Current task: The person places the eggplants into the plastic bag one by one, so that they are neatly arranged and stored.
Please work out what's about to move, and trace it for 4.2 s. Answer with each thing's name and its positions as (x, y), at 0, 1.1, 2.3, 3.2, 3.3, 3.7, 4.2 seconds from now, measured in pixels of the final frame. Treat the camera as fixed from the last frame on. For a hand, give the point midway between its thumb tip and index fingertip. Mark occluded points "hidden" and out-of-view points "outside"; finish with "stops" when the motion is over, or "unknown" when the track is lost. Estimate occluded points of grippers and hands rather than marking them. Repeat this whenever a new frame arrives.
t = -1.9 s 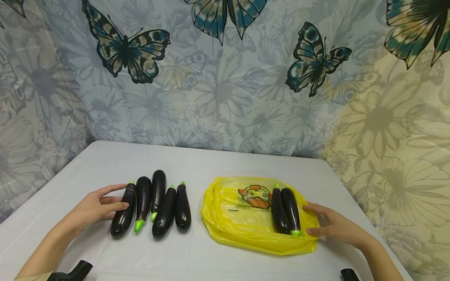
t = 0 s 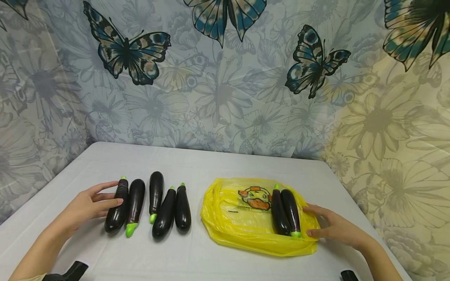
dark purple eggplant: (117, 206) (117, 204) (121, 202) (126, 202) (126, 202) (130, 199) (153, 199)
left hand: (124, 192) (123, 190) (126, 187) (130, 187) (130, 187) (134, 184) (157, 184)

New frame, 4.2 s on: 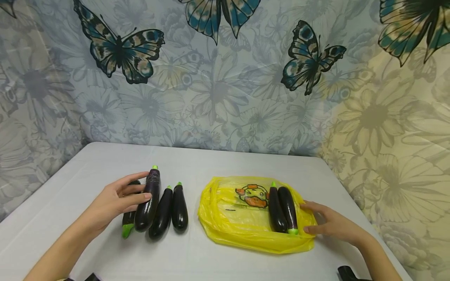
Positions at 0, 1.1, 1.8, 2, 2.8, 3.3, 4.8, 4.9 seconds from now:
dark purple eggplant: (148, 200) (204, 198) (222, 202) (227, 204) (242, 207) (248, 208) (261, 207) (262, 207)
left hand: (153, 184) (215, 182) (232, 188) (236, 190) (253, 193) (258, 193) (267, 194) (269, 194)

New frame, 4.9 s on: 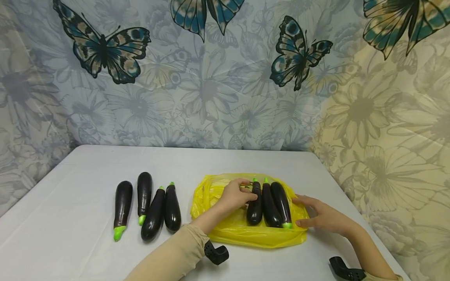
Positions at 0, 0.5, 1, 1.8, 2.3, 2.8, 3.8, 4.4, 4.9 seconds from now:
left hand: (261, 191) (264, 192) (261, 190) (239, 189) (192, 188) (127, 186) (113, 192) (117, 193) (121, 194)

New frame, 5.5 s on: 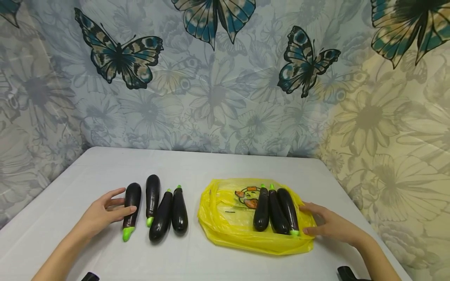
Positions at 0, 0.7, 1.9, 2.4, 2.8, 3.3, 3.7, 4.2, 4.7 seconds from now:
dark purple eggplant: (131, 209) (130, 210) (124, 199) (128, 199) (130, 200) (132, 201) (133, 201) (136, 199) (169, 191)
left hand: (134, 198) (134, 198) (123, 192) (129, 191) (131, 192) (132, 192) (133, 192) (137, 191) (172, 183)

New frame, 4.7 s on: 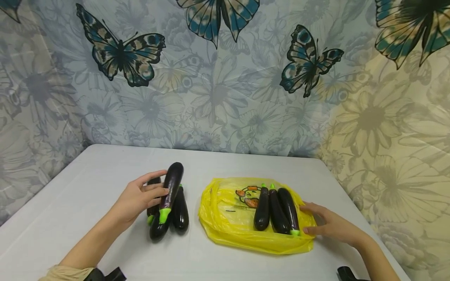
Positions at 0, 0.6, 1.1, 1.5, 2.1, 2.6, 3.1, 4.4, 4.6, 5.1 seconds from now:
dark purple eggplant: (170, 190) (232, 195) (251, 201) (250, 203) (250, 204) (250, 205) (251, 205) (253, 206) stops
left hand: (173, 182) (237, 187) (257, 194) (257, 196) (258, 200) (257, 201) (257, 201) (260, 202) stops

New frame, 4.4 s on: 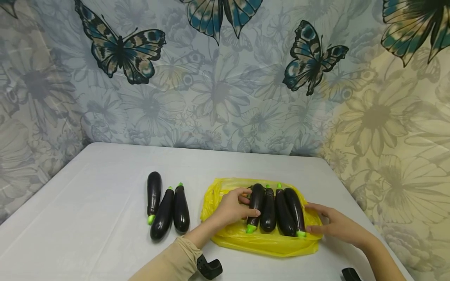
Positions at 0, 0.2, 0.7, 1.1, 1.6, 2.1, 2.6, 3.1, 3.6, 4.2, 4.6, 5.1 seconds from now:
left hand: (262, 202) (263, 203) (265, 204) (267, 205) (266, 204) (261, 202) (222, 191) (177, 180) (160, 185) (167, 195) (170, 198) (174, 200)
right hand: (310, 218) (311, 218) (311, 214) (310, 208) stops

